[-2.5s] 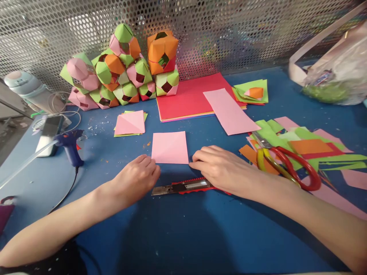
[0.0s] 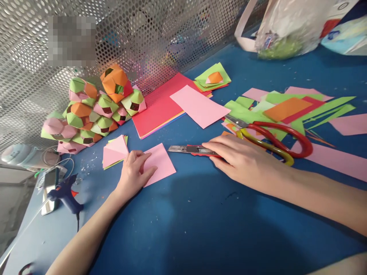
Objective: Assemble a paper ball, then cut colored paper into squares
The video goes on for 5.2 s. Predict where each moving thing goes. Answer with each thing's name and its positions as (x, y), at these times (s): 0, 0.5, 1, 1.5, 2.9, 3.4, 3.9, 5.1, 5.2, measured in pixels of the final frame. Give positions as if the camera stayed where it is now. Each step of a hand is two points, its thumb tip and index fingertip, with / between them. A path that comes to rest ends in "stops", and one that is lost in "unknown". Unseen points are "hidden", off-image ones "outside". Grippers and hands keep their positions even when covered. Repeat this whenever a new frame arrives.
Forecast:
folded pink paper square: (156, 164) (156, 164) (157, 164) (159, 165) (161, 168) stops
red and black utility knife: (202, 150) (200, 151) (203, 160) (205, 167) (207, 161) (207, 162) (209, 165) (206, 169) (207, 169)
left hand: (153, 166)/(152, 155) (152, 166)/(152, 157) (151, 165)/(155, 161) (156, 175)/(155, 163) (157, 175)/(165, 161) stops
right hand: (213, 154)/(203, 151) (209, 154)/(200, 151) (215, 159)/(202, 156) (222, 165)/(208, 165) (224, 159)/(209, 162) (226, 161)/(210, 163) (226, 164)/(210, 167) (223, 170)/(209, 168) (223, 170)/(209, 169)

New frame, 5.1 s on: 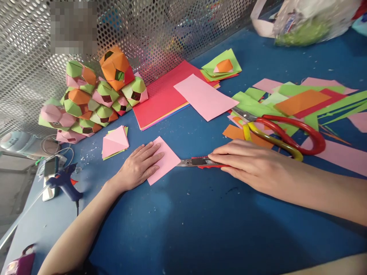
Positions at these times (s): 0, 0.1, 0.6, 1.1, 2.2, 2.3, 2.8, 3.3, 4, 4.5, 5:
red and black utility knife: (207, 163) (208, 163) (207, 164) (208, 169) (205, 172) (203, 173) (202, 175) (201, 176) (198, 177) (197, 178) (195, 180)
right hand: (225, 164)/(211, 162) (225, 164)/(210, 162) (226, 166)/(210, 165) (227, 174)/(208, 171) (223, 178)/(205, 176) (223, 178)/(205, 176) (220, 180)/(203, 178) (219, 180)/(202, 177) (217, 182)/(202, 180) (214, 183)/(200, 180) (213, 185)/(198, 184)

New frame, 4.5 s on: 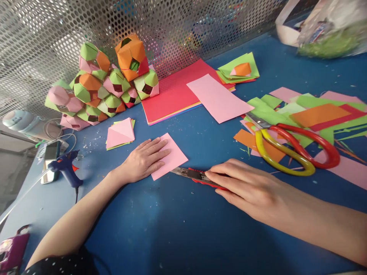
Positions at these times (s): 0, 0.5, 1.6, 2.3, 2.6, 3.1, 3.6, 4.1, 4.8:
red and black utility knife: (204, 177) (200, 179) (192, 183) (186, 188) (181, 189) (175, 193) (175, 194) (209, 162) (212, 168)
right hand: (222, 184)/(207, 180) (220, 185)/(205, 183) (213, 188)/(197, 185) (207, 189)/(191, 186) (204, 191)/(193, 196) (202, 193)/(192, 196) (203, 194)/(189, 193) (229, 164)/(212, 158) (160, 139)/(159, 132)

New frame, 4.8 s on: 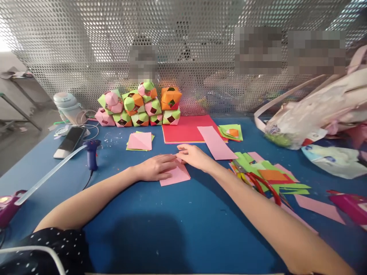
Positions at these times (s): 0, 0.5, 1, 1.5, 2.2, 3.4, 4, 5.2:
folded pink paper square: (174, 171) (174, 172) (174, 173) (172, 163) (165, 151) (140, 140) (145, 140) (139, 140)
wide pink paper strip: (216, 144) (216, 144) (216, 144) (216, 144) (216, 144) (216, 144) (209, 132) (210, 139)
left hand: (172, 177)/(178, 168) (172, 179)/(179, 168) (173, 175)/(178, 161) (162, 156)/(164, 146) (161, 149)/(161, 150) (134, 136)/(130, 134) (147, 146)/(149, 135) (168, 158)/(166, 150)
right hand: (175, 154)/(175, 149) (179, 162)/(172, 154) (179, 165)/(171, 156) (177, 153)/(179, 143) (174, 149)/(174, 150) (174, 150)/(172, 152) (192, 143)/(192, 136) (217, 131)/(212, 133)

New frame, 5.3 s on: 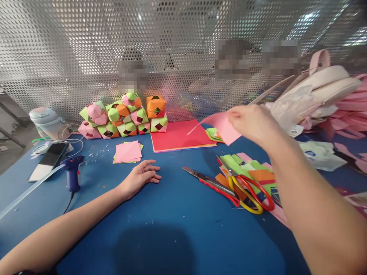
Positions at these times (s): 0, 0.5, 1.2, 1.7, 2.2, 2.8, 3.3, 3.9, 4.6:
wide pink paper strip: (221, 127) (212, 138) (214, 147) stops
large red paper sheet: hidden hidden hidden hidden hidden hidden hidden (163, 151) (170, 149)
left hand: (157, 172)/(156, 163) (158, 175)/(157, 165) (155, 168)/(159, 163) (158, 147)/(160, 143) (158, 140)/(160, 143) (158, 141)/(160, 143) (158, 141)/(160, 143) (157, 144)/(160, 143) (157, 143)/(159, 140)
right hand: (229, 118)/(221, 120) (206, 153)/(208, 146) (172, 153)/(171, 147) (174, 145)/(173, 144) (168, 151)/(171, 153) (169, 147)/(168, 149) (168, 147)/(169, 151) (169, 150)/(167, 152) (176, 156)/(172, 158)

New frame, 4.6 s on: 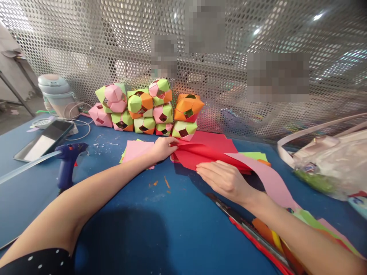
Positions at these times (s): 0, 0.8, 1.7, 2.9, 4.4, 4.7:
wide pink paper strip: (268, 177) (268, 177) (268, 177) (273, 210) (343, 217) (366, 229)
large red paper sheet: (196, 161) (205, 163) (194, 223) (187, 234) (231, 235) (227, 191)
left hand: (175, 147)/(179, 144) (180, 148)/(182, 151) (174, 150)/(185, 146) outside/(212, 268) (190, 264)/(186, 270) (177, 236)/(178, 253)
right hand: (203, 173)/(195, 174) (200, 170)/(189, 168) outside (255, 199)/(248, 181) (268, 213)/(248, 205) unknown

